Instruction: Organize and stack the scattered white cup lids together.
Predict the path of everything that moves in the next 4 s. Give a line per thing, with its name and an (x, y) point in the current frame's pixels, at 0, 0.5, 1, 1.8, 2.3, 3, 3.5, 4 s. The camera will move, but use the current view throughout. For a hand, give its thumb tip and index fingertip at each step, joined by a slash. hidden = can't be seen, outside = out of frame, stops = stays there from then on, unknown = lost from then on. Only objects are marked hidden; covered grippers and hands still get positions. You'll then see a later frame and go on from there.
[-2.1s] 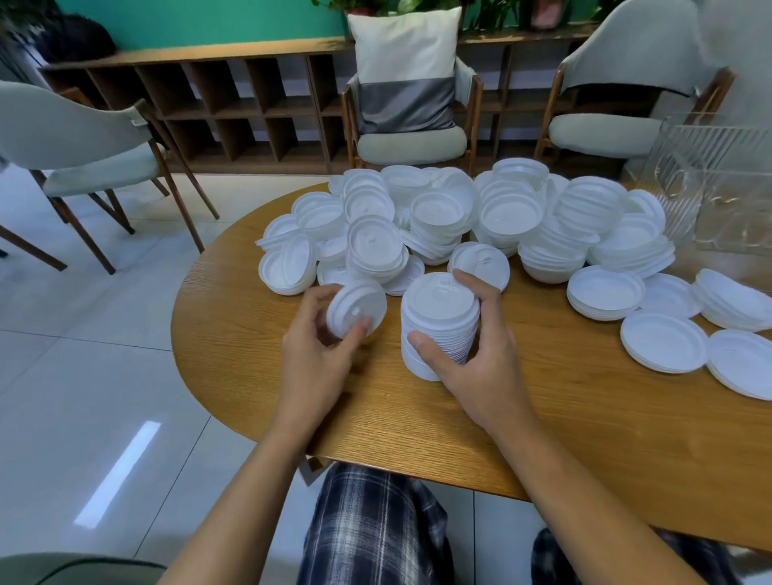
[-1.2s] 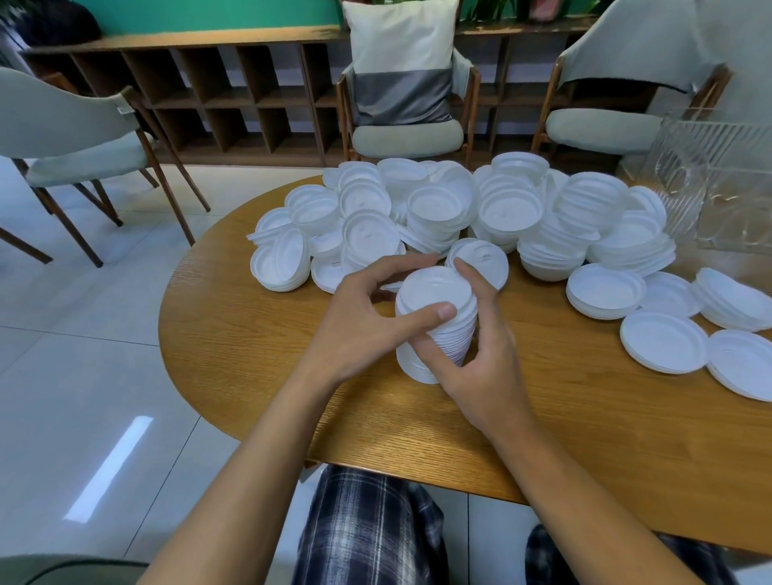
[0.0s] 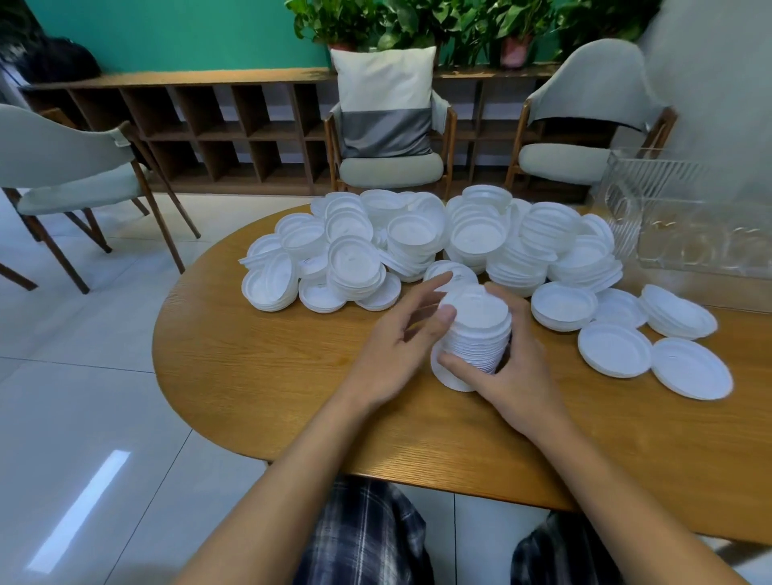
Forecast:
tall stack of white cup lids: (472, 340) (520, 334) stops
white cup lid: (475, 312) (525, 308) (525, 308) hidden hidden hidden hidden hidden
white cup lid: (451, 275) (457, 288) (467, 278) (525, 305) (525, 307) (527, 306) (526, 309) hidden
white cup lid: hidden hidden hidden (459, 272) (458, 277) (445, 291) (483, 266) (528, 299)
left hand: (452, 309)/(453, 276) (473, 315)/(450, 266) (475, 304)/(448, 254) (535, 328)/(522, 268) (458, 299)/(459, 285) (448, 316)/(444, 305) (457, 255)/(460, 227) (535, 280)/(528, 276)
right hand: (440, 362)/(481, 289) (489, 357)/(534, 287) (509, 342)/(537, 288) (508, 343)/(540, 289) (495, 352)/(538, 288) (495, 353)/(540, 288) (505, 341)/(539, 289) (506, 340)/(541, 284)

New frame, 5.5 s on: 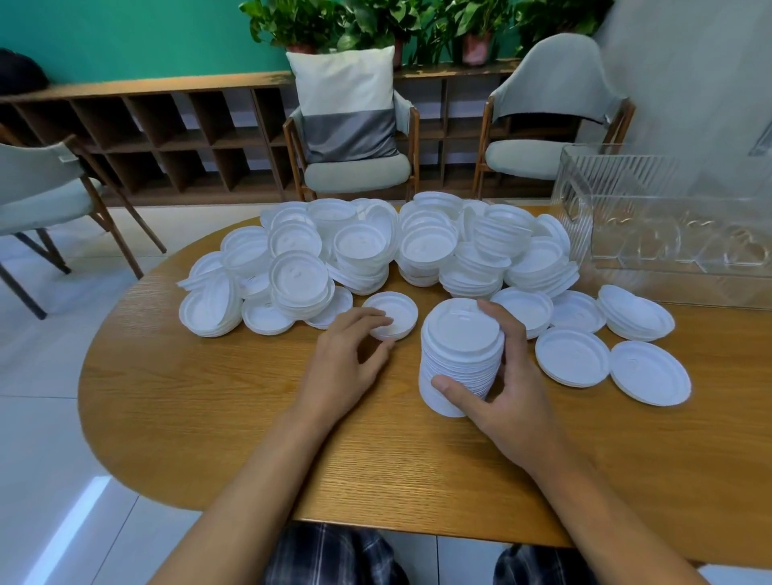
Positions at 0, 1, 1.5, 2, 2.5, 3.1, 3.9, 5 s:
white cup lid: (390, 314) (387, 297) (465, 327) (469, 328) (469, 334) (467, 336) (465, 335) hidden
white cup lid: hidden (386, 334) (386, 334) (386, 334) (386, 334) (385, 334) (385, 307) (468, 339)
left hand: (389, 343)/(390, 323) (371, 308)/(368, 274) (447, 296)/(457, 270) (477, 354)/(462, 269) (471, 360)/(467, 275) (392, 342)/(386, 322) (348, 289)/(366, 284) (480, 356)/(468, 301)
right hand: (435, 386)/(474, 305) (439, 378)/(479, 304) (439, 373)/(494, 293) (446, 374)/(492, 297) (444, 372)/(480, 304) (435, 387)/(479, 311) (445, 375)/(481, 311) (441, 381)/(481, 308)

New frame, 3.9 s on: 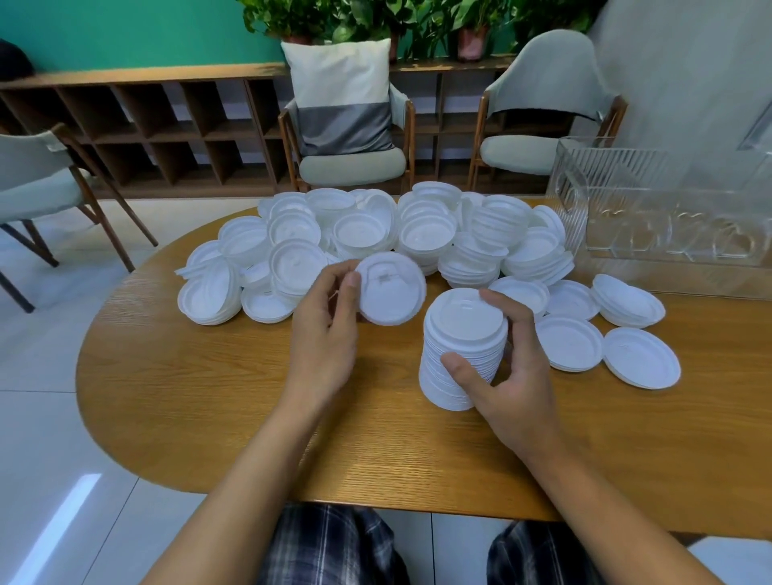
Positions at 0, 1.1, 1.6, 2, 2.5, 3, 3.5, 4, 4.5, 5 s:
tall stack of white cup lids: (463, 350) (464, 355) (465, 355) (552, 365) (683, 392) outside outside (757, 374) (744, 372) (742, 371)
white cup lid: (390, 288) (473, 316) (474, 325) (596, 341) outside outside outside outside hidden hidden
white cup lid: (642, 357) (642, 357) (642, 357) (642, 357) (642, 357) (642, 357) (651, 317) (650, 282) (706, 330) (714, 332)
left hand: (350, 275)/(368, 270) (480, 339)/(468, 287) (480, 337)/(464, 284) (458, 314)/(465, 299) (564, 353)/(576, 333) (651, 383)/(669, 359) (654, 326)/(652, 324) (656, 236)/(679, 245) outside/(739, 299) (743, 353)/outside
right hand: (446, 358)/(481, 295) (442, 364)/(481, 293) (430, 393)/(479, 298) (509, 400)/(585, 308) (629, 424)/(732, 330) (731, 432)/outside (721, 426)/outside (723, 393)/outside (729, 371)/outside (727, 373)/outside

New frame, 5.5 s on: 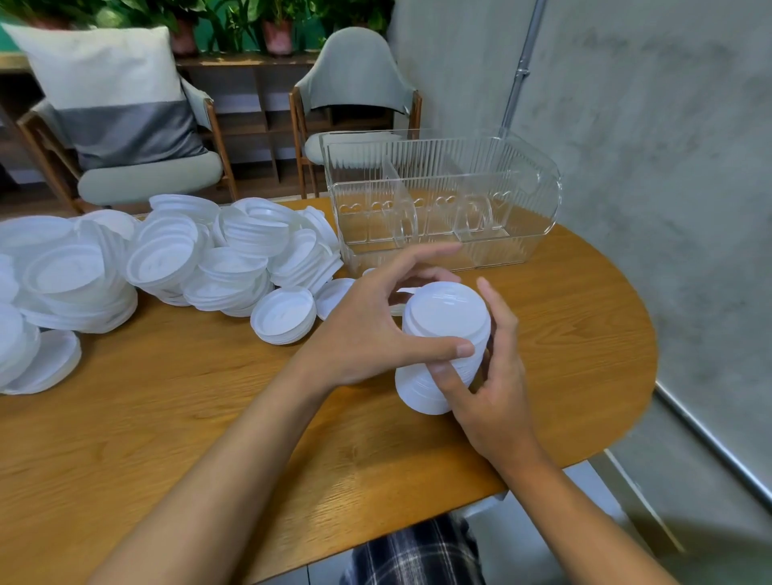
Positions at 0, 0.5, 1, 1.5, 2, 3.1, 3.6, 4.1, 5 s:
tall stack of white cup lids: (442, 353) (440, 355) (435, 353) (438, 353) (438, 359) (440, 357) (435, 360) (485, 342) (525, 262)
white cup lid: (355, 347) (356, 343) (358, 339) (360, 311) (428, 296) (445, 313) (442, 320) (497, 306) (539, 227)
left hand: (464, 347)/(453, 248) (466, 352)/(460, 258) (364, 376)/(375, 362) (359, 336)/(355, 325) (399, 291)/(408, 254) (464, 340)/(448, 283) (456, 351)/(443, 288) (418, 348)/(435, 340) (428, 374)/(443, 387)
right hand: (435, 349)/(486, 277) (417, 364)/(464, 295) (416, 367)/(467, 294) (414, 369)/(466, 294) (429, 353)/(473, 289) (433, 356)/(484, 283) (402, 404)/(476, 304) (449, 386)/(522, 297) (494, 295)/(564, 226)

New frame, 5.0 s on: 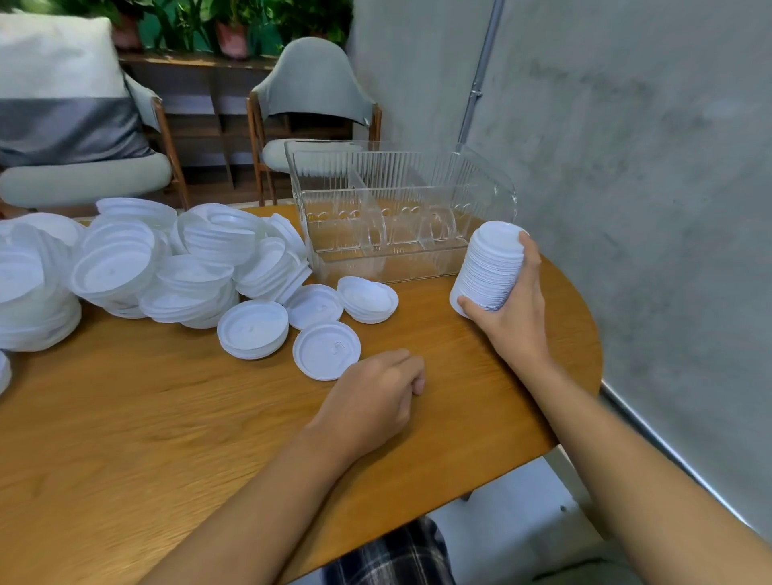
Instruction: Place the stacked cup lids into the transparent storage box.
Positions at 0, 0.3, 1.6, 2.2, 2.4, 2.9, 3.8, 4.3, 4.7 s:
white cup lid: (326, 350) (326, 350) (257, 373) (228, 383) (234, 389) (230, 397) (236, 407) (238, 401) (238, 422)
white cup lid: (253, 324) (253, 324) (253, 324) (253, 324) (253, 324) (253, 324) (250, 328) (258, 311) (303, 363)
left hand: (400, 379)/(415, 391) (400, 376)/(413, 390) (298, 392)/(309, 355) (285, 369)/(278, 329) (288, 371)/(283, 338) (287, 376)/(280, 352) (237, 359)/(256, 338) (239, 338)/(237, 310) (260, 361)/(273, 322)
right hand: (459, 301)/(521, 237) (459, 296)/(532, 231) (319, 375)/(315, 361) (287, 400)/(316, 323) (290, 402)/(312, 329) (289, 412)/(302, 333) (280, 416)/(306, 353) (288, 412)/(304, 350) (290, 410)/(305, 332)

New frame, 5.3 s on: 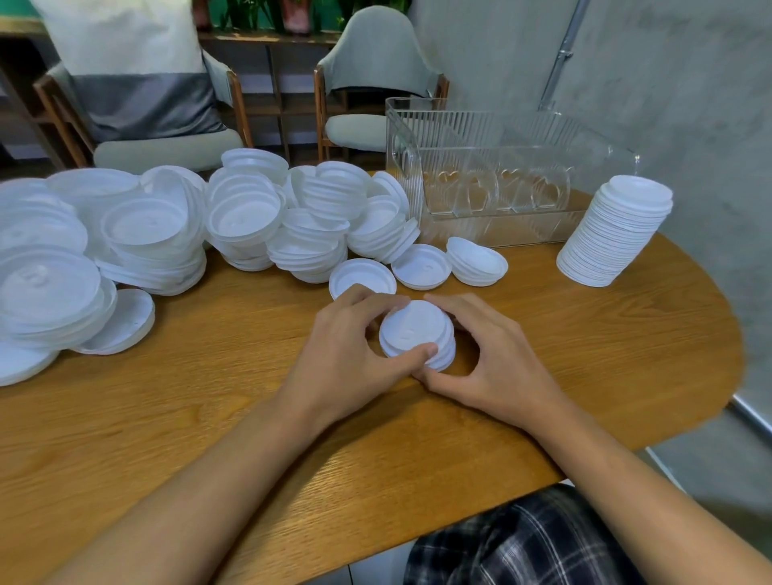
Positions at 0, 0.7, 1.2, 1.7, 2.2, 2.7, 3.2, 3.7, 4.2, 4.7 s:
white cup lid: (416, 329) (418, 335) (416, 336) (420, 333) (420, 349) hidden hidden hidden hidden hidden
white cup lid: (363, 280) (363, 280) (363, 280) (366, 288) (420, 310) (413, 338) stops
left hand: (433, 351)/(412, 301) (422, 360)/(416, 288) (407, 324)/(402, 295) (361, 317)/(367, 300) (399, 302)/(390, 268) (429, 333)/(410, 309) (421, 361)/(421, 293) (419, 365)/(415, 289) (390, 310)/(389, 287) (372, 312)/(378, 289)

